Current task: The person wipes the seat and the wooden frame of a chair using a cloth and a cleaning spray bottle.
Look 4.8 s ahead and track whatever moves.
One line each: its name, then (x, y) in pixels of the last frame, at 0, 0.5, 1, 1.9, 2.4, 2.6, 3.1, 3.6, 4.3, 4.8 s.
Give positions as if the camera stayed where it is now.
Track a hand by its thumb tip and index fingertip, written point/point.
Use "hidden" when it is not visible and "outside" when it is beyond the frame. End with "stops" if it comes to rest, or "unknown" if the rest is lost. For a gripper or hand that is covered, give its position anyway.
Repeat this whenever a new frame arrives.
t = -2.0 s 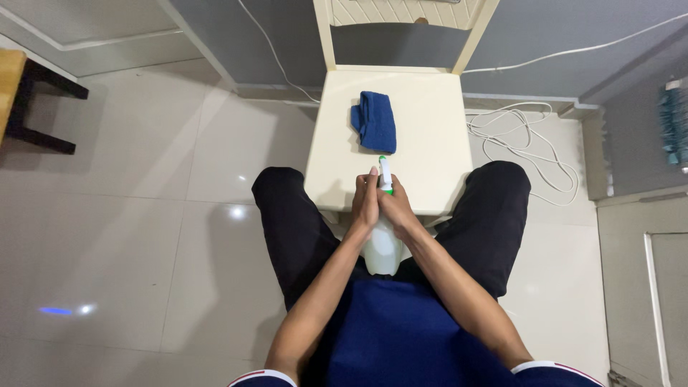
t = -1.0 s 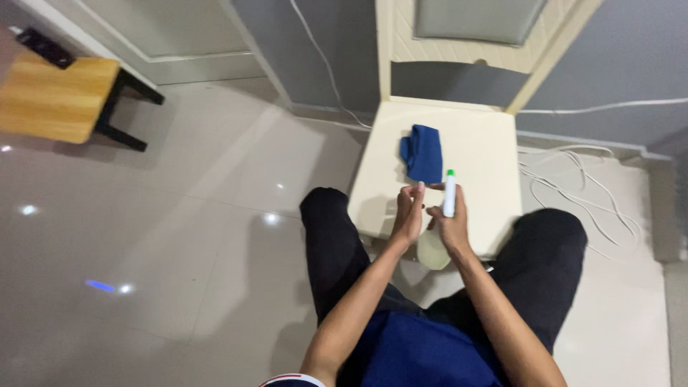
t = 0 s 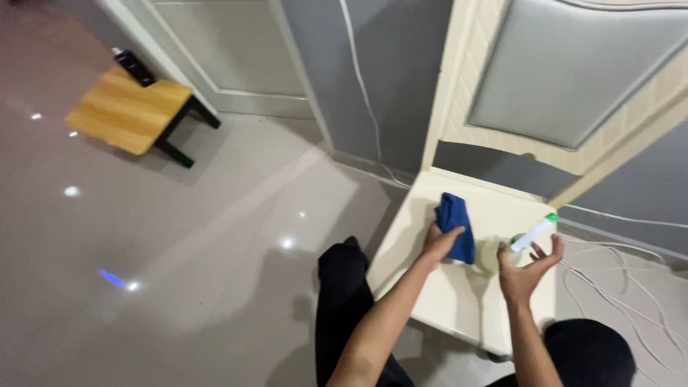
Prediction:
blue cloth: (456, 227) (462, 178) outside outside outside outside outside outside (526, 4) outside
left hand: (466, 228)/(449, 220) (471, 174)/(450, 160) (601, 18)/outside (587, 12)/outside (533, 0)/outside (522, 11)/outside outside outside (517, 12)/outside (527, 4)/outside
right hand: (501, 244)/(558, 235) (641, 235)/(685, 231) (612, 60)/outside (610, 67)/outside (605, 77)/outside (617, 73)/outside (617, 74)/outside (622, 92)/outside (632, 90)/outside (633, 97)/outside

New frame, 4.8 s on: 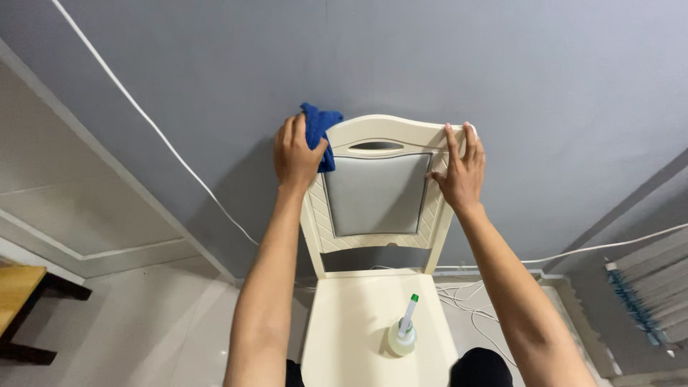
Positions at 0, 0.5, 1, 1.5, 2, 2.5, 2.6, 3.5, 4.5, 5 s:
blue cloth: (318, 131) (342, 124) (377, 120) (432, 126) (472, 132) (479, 142) (460, 133) (475, 140) (416, 129) (466, 132)
left hand: (327, 140)/(308, 115) (351, 134)/(335, 111) (388, 131)/(381, 107) (431, 137)/(428, 108) (469, 135)/(470, 113) (469, 152)/(480, 124) (450, 141)/(459, 114) (464, 152)/(472, 125) (410, 140)/(408, 112) (465, 142)/(468, 112)
right hand: (426, 179)/(448, 127) (426, 180)/(445, 128) (427, 181)/(447, 129) (424, 177)/(479, 141) (434, 179)/(473, 150) (433, 177)/(475, 149) (431, 177)/(474, 151) (434, 180)/(469, 155) (431, 170)/(480, 144) (439, 170)/(464, 152)

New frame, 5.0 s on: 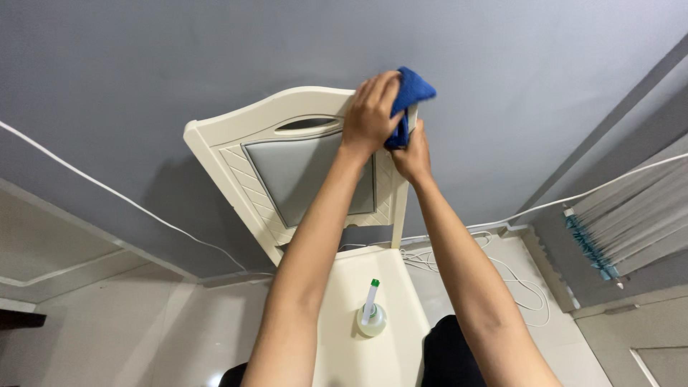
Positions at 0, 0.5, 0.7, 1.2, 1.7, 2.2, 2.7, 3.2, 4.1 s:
blue cloth: (405, 99) (385, 90) (400, 98) (361, 101) (315, 99) (337, 96) (266, 110) (219, 113) (209, 148)
left hand: (405, 110)/(403, 77) (387, 101)/(372, 69) (393, 116)/(391, 80) (351, 104)/(354, 81) (329, 122)/(316, 83) (342, 117)/(344, 81) (290, 118)/(262, 94) (231, 115)/(204, 105) (213, 149)/(184, 139)
right hand: (386, 142)/(409, 118) (387, 140)/(408, 122) (386, 141)/(408, 121) (378, 139)/(406, 121) (378, 138)/(407, 120) (378, 137)/(406, 117) (375, 140)/(414, 115) (341, 148)/(344, 92) (310, 166)/(312, 122)

